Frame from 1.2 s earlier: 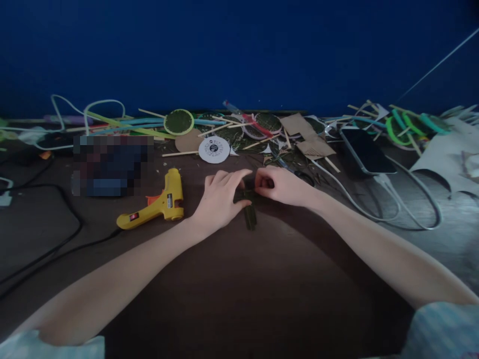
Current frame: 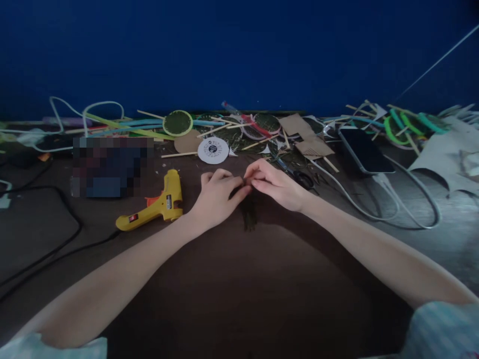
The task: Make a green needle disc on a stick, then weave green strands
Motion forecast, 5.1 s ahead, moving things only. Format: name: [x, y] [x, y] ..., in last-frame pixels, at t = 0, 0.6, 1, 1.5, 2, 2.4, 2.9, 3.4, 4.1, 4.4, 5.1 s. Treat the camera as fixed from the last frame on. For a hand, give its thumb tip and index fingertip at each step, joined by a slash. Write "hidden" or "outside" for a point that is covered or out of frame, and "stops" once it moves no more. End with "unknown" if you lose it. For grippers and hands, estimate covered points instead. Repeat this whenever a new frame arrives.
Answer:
left hand: [247, 188]/[244, 192] [240, 184]/[240, 196] [236, 184]/[241, 196] [236, 184]/[240, 196] [236, 184]/[242, 194] [236, 185]/[242, 196] [235, 185]/[240, 196] [240, 197]/[246, 192] [241, 198]/[244, 190] [242, 200]/[244, 190] [238, 194]/[237, 188]
right hand: [254, 181]/[247, 178] [253, 189]/[248, 183] [253, 189]/[249, 183] [254, 189]/[249, 187] [255, 181]/[248, 180] [251, 186]/[249, 184] [251, 189]/[254, 186] [251, 194]/[254, 193] [254, 187]/[256, 187] [251, 189]/[249, 183] [247, 196]/[251, 188]

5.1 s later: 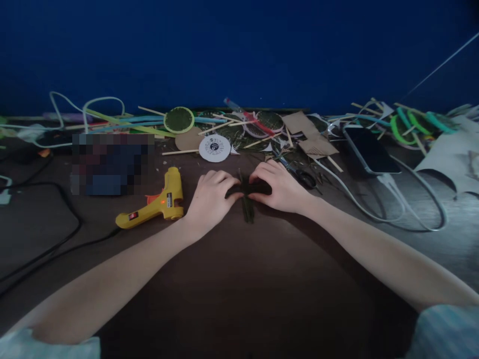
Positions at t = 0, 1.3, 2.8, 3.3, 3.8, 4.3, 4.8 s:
single green leaf strip: hidden [263, 163] [244, 177] [243, 182] [244, 183] [246, 183] [252, 170]
left hand: [240, 193]/[239, 186] [246, 197]/[247, 192] [228, 174]/[230, 178] [231, 175]/[232, 182] [233, 176]/[233, 182] [238, 182]/[237, 185] [235, 186]/[233, 174]
right hand: [249, 195]/[252, 187] [268, 165]/[269, 166] [255, 179]/[253, 180] [250, 184]/[249, 189] [250, 190]/[251, 191] [252, 187]/[253, 189] [263, 164]/[264, 169]

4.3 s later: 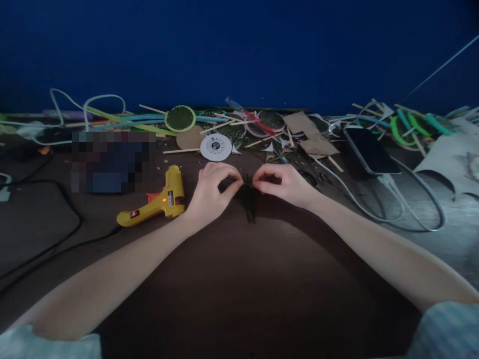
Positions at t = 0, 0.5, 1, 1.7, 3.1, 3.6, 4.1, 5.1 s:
single green leaf strip: [248, 182] [254, 170] [249, 170] [249, 172] hidden hidden hidden hidden
left hand: [240, 181]/[239, 184] [237, 185]/[235, 173] [244, 191]/[241, 177] [244, 191]/[239, 179] [243, 192]/[245, 180] [242, 192]/[245, 179] [243, 193]/[244, 184] [244, 186]/[245, 190]
right hand: [254, 186]/[255, 188] [265, 164]/[266, 168] [261, 166]/[261, 170] [262, 169]/[261, 173] [253, 187]/[257, 187] [253, 186]/[258, 187] [252, 185]/[260, 186] [256, 173]/[253, 175]

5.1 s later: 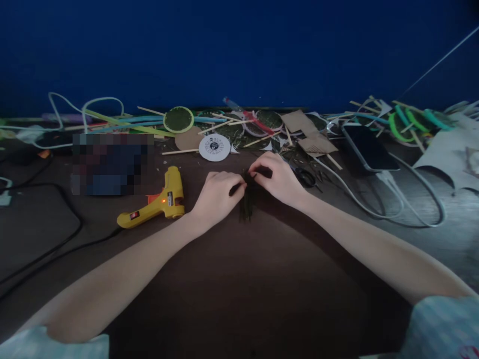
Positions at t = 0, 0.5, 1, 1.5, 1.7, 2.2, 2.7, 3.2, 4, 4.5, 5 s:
right hand: [255, 172]/[252, 174] [251, 181]/[247, 181] [252, 177]/[249, 177] [251, 179]/[247, 173] [251, 179]/[247, 173] [250, 179]/[247, 171] [251, 179]/[247, 176] [251, 179]/[248, 175] [251, 179]/[248, 173] [252, 175]/[253, 175] [252, 187]/[254, 186]

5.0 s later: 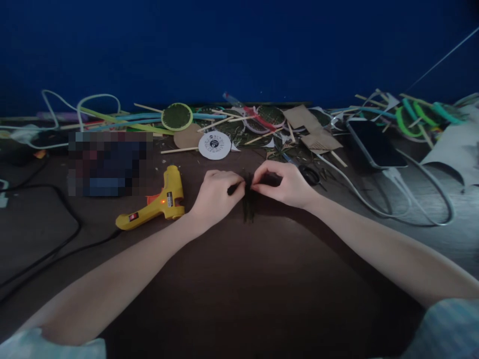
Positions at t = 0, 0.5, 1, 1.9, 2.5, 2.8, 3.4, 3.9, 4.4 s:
left hand: [242, 184]/[244, 190] [243, 191]/[248, 188] [243, 193]/[243, 177] [245, 193]/[250, 181] [245, 192]/[248, 186] [245, 192]/[252, 186] [243, 192]/[247, 186] stops
right hand: [253, 187]/[256, 185] [254, 185]/[252, 189] [250, 180]/[248, 167] [258, 175]/[262, 178] [253, 173]/[262, 180] [247, 171]/[253, 180] [252, 174]/[253, 180] [259, 184]/[257, 177] [261, 183]/[255, 177]

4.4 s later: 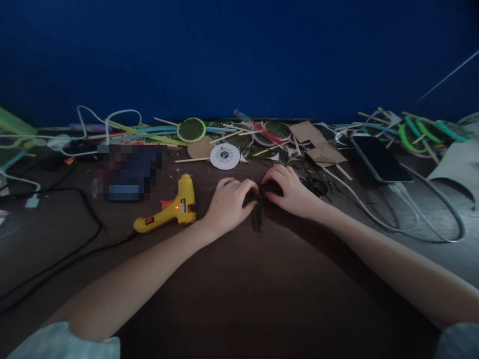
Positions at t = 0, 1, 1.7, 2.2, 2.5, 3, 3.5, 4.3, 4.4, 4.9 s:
left hand: [253, 200]/[256, 194] [253, 201]/[259, 176] [250, 199]/[257, 185] [250, 198]/[249, 195] [249, 198]/[249, 195] [249, 197]/[248, 194] [259, 203]/[258, 197] [260, 205]/[259, 202] stops
right hand: [269, 193]/[264, 187] [264, 195]/[265, 198] [270, 189]/[268, 189] stops

